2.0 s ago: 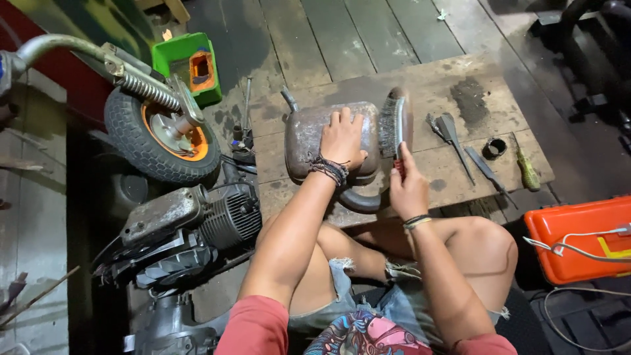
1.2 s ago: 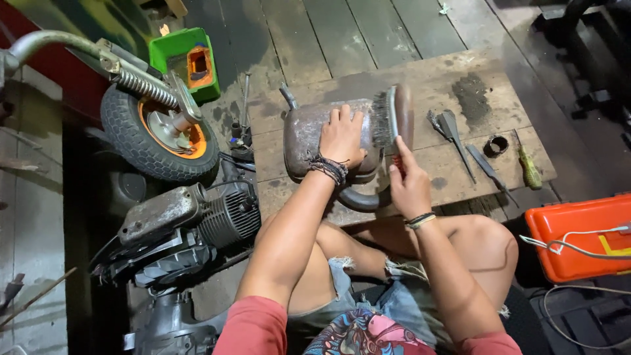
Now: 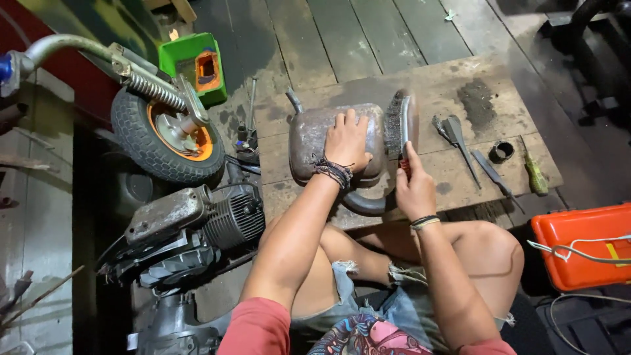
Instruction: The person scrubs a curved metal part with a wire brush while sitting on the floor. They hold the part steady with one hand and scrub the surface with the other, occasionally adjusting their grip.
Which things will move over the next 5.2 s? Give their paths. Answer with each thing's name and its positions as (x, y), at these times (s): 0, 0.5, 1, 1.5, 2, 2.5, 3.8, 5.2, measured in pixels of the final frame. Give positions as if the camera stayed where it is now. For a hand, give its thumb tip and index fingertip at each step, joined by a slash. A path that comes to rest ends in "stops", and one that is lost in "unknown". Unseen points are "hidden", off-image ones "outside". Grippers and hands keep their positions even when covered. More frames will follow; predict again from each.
red-handled wire brush: (404, 141) (398, 141) (394, 141) (390, 147) hidden (437, 135) (423, 133) (423, 133)
right hand: (400, 173)/(407, 141) (401, 173)/(407, 142) (400, 174)/(408, 142) (401, 173)/(408, 141) (428, 159)/(447, 131) (431, 152)/(433, 132) (444, 141)/(452, 135) (447, 138)/(452, 132)

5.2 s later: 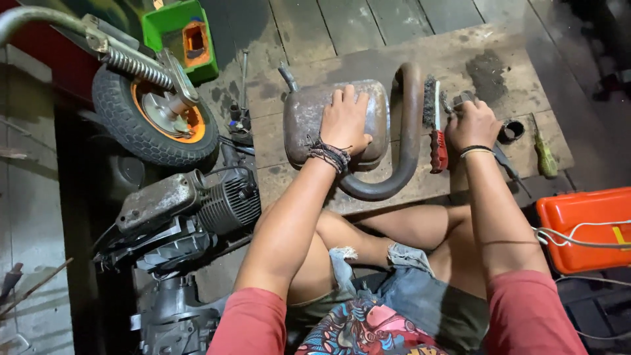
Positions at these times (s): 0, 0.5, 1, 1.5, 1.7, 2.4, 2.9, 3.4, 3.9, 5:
small dark wire brush: (453, 111) (461, 94) (390, 105) (396, 99) (394, 111) (394, 114) (390, 93) (408, 96) (410, 121) (392, 113)
left hand: (367, 139)/(361, 103) (368, 139)/(362, 104) (369, 140)/(363, 105) (369, 139)/(362, 104) (370, 140)/(363, 105) (371, 139)/(367, 93) stops
right hand: (453, 117)/(459, 111) (458, 104)/(466, 102) (390, 114)/(393, 107) (397, 106)/(403, 100) (390, 122)/(398, 117) (399, 131)/(402, 124) (389, 102)/(391, 98) (412, 103)/(416, 100) (411, 124)/(410, 120) (390, 122)/(394, 119)

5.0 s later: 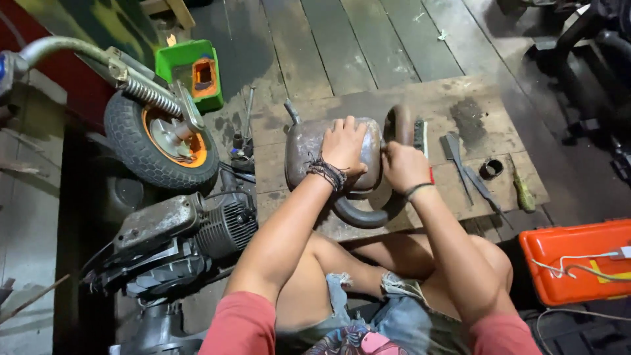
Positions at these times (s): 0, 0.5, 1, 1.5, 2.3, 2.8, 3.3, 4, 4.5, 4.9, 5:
small dark wire brush: (385, 149) (384, 130) (398, 125) (393, 175) (397, 173) (386, 143) (390, 123) (386, 185) (383, 136) (396, 161) (389, 128)
right hand: (383, 156)/(386, 154) (383, 135)/(383, 132) (402, 128)/(400, 127) (397, 181)/(397, 177) (400, 182)/(400, 179) (383, 152)/(386, 148) (394, 129)/(391, 124) (388, 193)/(391, 193) (381, 142)/(382, 139) (394, 168)/(392, 165) (394, 133)/(391, 126)

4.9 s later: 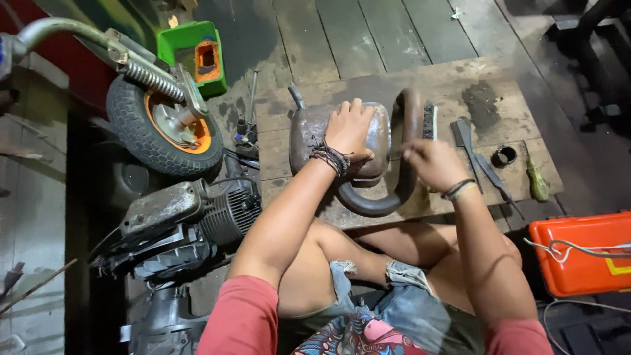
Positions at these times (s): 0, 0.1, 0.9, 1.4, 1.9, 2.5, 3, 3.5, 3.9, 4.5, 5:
rusty muffler with curved pipe: (340, 142) (340, 142) (342, 142) (340, 141) (340, 141) (338, 143) (338, 143) (341, 141) (339, 141) (340, 133) (346, 118)
small dark wire brush: (404, 150) (398, 115) (398, 121) (389, 182) (392, 156) (401, 112) (376, 96) (356, 107) (358, 109) (354, 111) (364, 124)
left hand: (370, 157)/(367, 115) (370, 156)/(367, 115) (370, 157)/(366, 117) (370, 156)/(367, 114) (370, 156)/(367, 115) (386, 123)/(380, 127) (377, 103)/(375, 106) (356, 114)/(351, 118) (358, 118)/(352, 124) (354, 118)/(348, 123) (362, 125)/(354, 127)
right hand: (402, 157)/(400, 154) (402, 121)/(399, 113) (398, 132)/(398, 124) (395, 189)/(391, 179) (391, 166)/(389, 155) (406, 122)/(411, 114) (376, 129)/(387, 118) (364, 180)/(371, 155) (367, 180)/(374, 156) (372, 167)/(378, 144) (383, 162)/(393, 144)

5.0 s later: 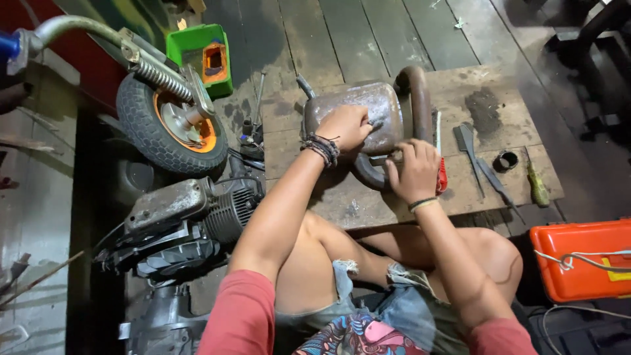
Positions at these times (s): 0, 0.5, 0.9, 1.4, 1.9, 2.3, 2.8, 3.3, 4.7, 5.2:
small dark wire brush: (372, 125) (367, 156) (373, 158) (379, 160) (369, 158) (362, 158) (360, 158) hidden (348, 169) (349, 164)
left hand: (369, 127)/(362, 129) (362, 159)/(359, 152) (346, 158)/(343, 157) (372, 153)/(370, 153) (369, 157)/(362, 151) (359, 154)/(353, 154) (354, 160)/(348, 164) (348, 157)/(346, 162) (340, 163)/(338, 167) (345, 163)/(337, 163)
right hand: (389, 164)/(399, 147) (382, 174)/(396, 172) (380, 176)/(393, 175) stops

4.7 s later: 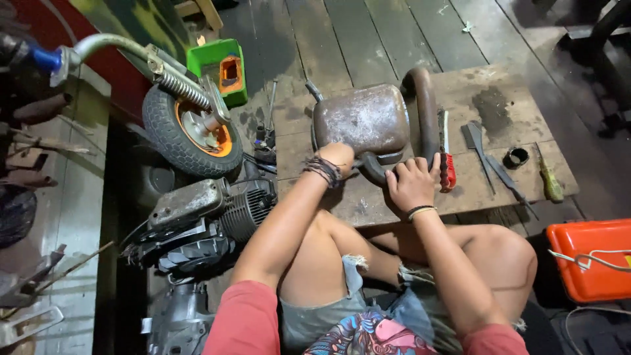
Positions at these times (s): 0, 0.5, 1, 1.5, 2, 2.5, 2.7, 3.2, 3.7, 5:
small dark wire brush: (356, 166) (356, 160) (349, 164) (352, 162) (358, 158) (369, 157) (351, 162) (354, 160) (358, 157) hidden
left hand: (348, 159)/(346, 164) (352, 159)/(345, 160) (343, 169)/(336, 168) (336, 156)/(336, 161) (348, 153)/(347, 157) (359, 155)/(358, 160) (337, 154)/(334, 159) (343, 157)/(340, 158) (347, 157)/(344, 161) (356, 157)/(355, 161)

